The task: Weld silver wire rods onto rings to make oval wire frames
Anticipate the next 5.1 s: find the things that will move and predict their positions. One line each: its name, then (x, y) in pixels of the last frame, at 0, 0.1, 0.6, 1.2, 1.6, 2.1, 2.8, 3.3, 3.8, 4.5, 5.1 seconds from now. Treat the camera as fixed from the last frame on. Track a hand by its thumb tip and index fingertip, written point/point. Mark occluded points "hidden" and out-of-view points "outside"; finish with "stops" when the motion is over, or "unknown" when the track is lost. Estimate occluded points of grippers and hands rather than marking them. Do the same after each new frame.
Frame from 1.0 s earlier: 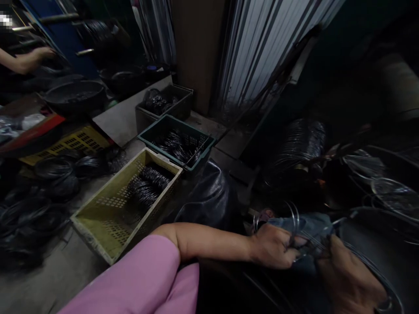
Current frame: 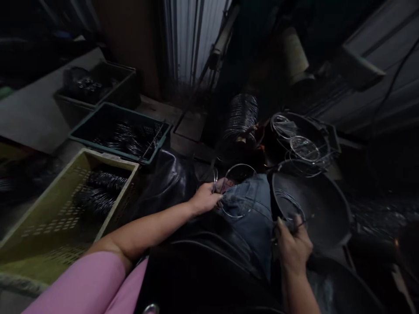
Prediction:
silver wire ring: (238, 191) (239, 186) (251, 176) (255, 167) (258, 161) (262, 155) (270, 152) (270, 152) (273, 145) (237, 174) (245, 155)
silver wire ring: (215, 174) (216, 173) (212, 166) (215, 159) (217, 153) (222, 149) (227, 143) (225, 145) (214, 147) (200, 150) (205, 132)
bunch of straight silver rods: (288, 220) (302, 219) (227, 195) (228, 197) (231, 191) (235, 186) (242, 181) (244, 174) hidden hidden hidden
left hand: (223, 197)/(227, 181) (223, 192)/(226, 176) (231, 181)/(230, 167) (233, 175)/(235, 161) (238, 168)/(238, 155) (241, 163)/(242, 150) (249, 157)/(249, 145) (246, 155)/(247, 146) unknown
right hand: (279, 216)/(289, 209) (277, 215)/(280, 206) (236, 204)/(236, 186) (242, 195)/(234, 176) (246, 189)/(237, 171) (251, 183)/(241, 166) (260, 177)/(247, 161) (259, 176)/(250, 161) (244, 146)/(244, 149) (259, 160)/(258, 162) (261, 136)/(265, 139)

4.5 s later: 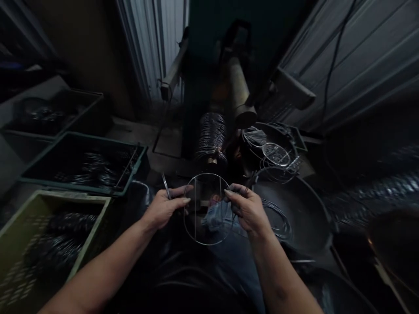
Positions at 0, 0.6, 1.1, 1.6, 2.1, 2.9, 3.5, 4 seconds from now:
silver wire ring: (209, 208) (213, 186) (212, 182) (229, 186) (231, 184) hidden hidden hidden
silver wire ring: hidden hidden hidden hidden hidden (197, 211) (221, 246) (214, 210)
silver wire ring: (166, 187) (169, 166) (169, 162) (190, 158) (193, 161) (165, 201) (192, 231) (183, 205)
bunch of straight silver rods: hidden hidden hidden hidden hidden (235, 202) (247, 229) (273, 223)
left hand: (193, 199)/(193, 188) (195, 176)/(196, 167) (193, 169)/(196, 163) (210, 169)/(215, 163) (207, 171)/(211, 165) (182, 218)/(184, 196) (199, 244)/(206, 217) (197, 220)/(197, 200)
right hand: (227, 191)/(230, 189) (226, 165)/(232, 165) (228, 163)/(232, 163) (248, 171)/(251, 169) (249, 168)/(253, 165) (214, 205)/(216, 203) (256, 232)/(258, 223) (263, 233)/(260, 218)

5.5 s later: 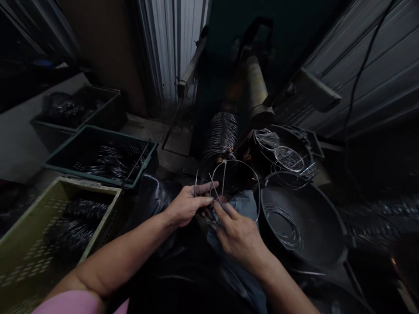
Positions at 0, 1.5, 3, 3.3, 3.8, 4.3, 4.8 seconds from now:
silver wire ring: (236, 193) (219, 191) (217, 179) (217, 172) (209, 202) (219, 187) (221, 181)
silver wire ring: (197, 180) (178, 179) (176, 170) (169, 184) (169, 186) (178, 172) (181, 166)
left hand: (215, 200)/(217, 184) (198, 193)/(202, 181) (195, 178)/(199, 169) (184, 182)/(190, 183) (187, 197)/(193, 187) (200, 184)/(202, 174) (202, 176)/(206, 168)
right hand: (219, 224)/(212, 203) (231, 229)/(221, 204) (231, 208)/(224, 192) (197, 188)/(192, 184) (228, 185)/(227, 193) (230, 171)/(234, 176) (231, 164)/(236, 169)

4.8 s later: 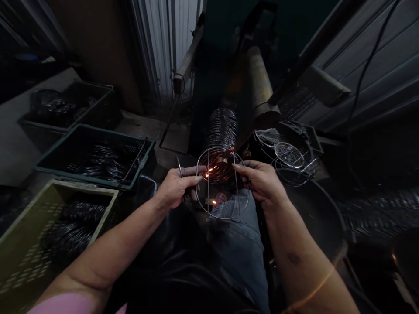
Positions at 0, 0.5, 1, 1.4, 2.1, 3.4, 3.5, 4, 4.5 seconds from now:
silver wire ring: (223, 183) (239, 186) (239, 187) (239, 186) (217, 156) (210, 151) (215, 156) (213, 171) (216, 163)
silver wire ring: (180, 168) (201, 163) (202, 162) (203, 163) (178, 161) (170, 158) (172, 159) (185, 164) (183, 151)
left hand: (203, 179)/(206, 169) (221, 175)/(225, 169) (220, 176)/(225, 168) (222, 176)/(226, 169) (201, 158)/(199, 150) (193, 154)/(193, 145) (199, 160)/(199, 151) (199, 170)/(198, 162) (200, 161)/(197, 150)
right hand: (234, 166)/(239, 170) (253, 171)/(258, 175) (254, 173)/(259, 177) (255, 175)/(260, 177) (243, 209)/(243, 205) (238, 213)/(236, 207) (239, 214)/(236, 208) (242, 212)/(240, 205) (239, 167)/(237, 163)

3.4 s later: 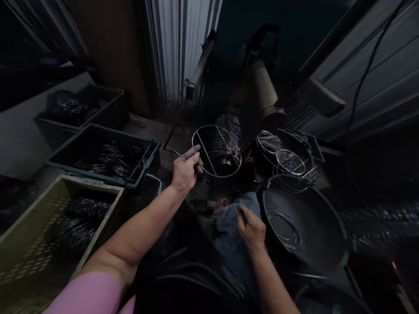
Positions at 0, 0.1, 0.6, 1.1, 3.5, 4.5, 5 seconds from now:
silver wire ring: (217, 151) (221, 156) (218, 171) (222, 163) hidden hidden hidden
silver wire ring: (179, 156) (181, 157) (191, 163) (191, 151) hidden (232, 223) (223, 210)
left hand: (201, 153)/(201, 145) (206, 159)/(206, 151) (205, 170)/(204, 162) (207, 161)/(204, 151) unknown
right hand: (240, 212)/(238, 207) (241, 213)/(239, 208) (244, 211)/(242, 206) (243, 167)/(241, 164) (293, 244)/(294, 231) outside (282, 238)/(277, 223)

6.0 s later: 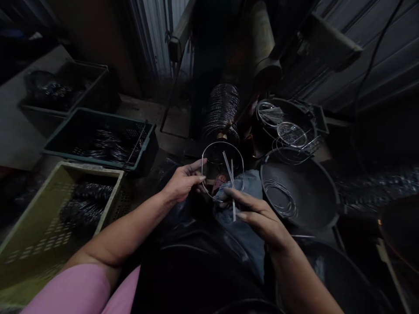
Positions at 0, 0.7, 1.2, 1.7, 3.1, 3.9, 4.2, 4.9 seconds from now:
silver wire ring: (223, 171) (219, 170) (228, 171) (226, 172) (242, 152) (218, 166) (215, 166) (215, 152)
bunch of straight silver rods: (231, 181) (214, 178) (212, 173) (206, 175) (218, 149) (217, 165) (214, 166) (216, 152)
right hand: (237, 210)/(225, 191) (221, 211)/(209, 202) (211, 223)/(214, 191) (211, 212)/(208, 192) (227, 179)/(219, 164) (227, 194)/(220, 179) (225, 194)/(217, 179) (227, 179)/(221, 166)

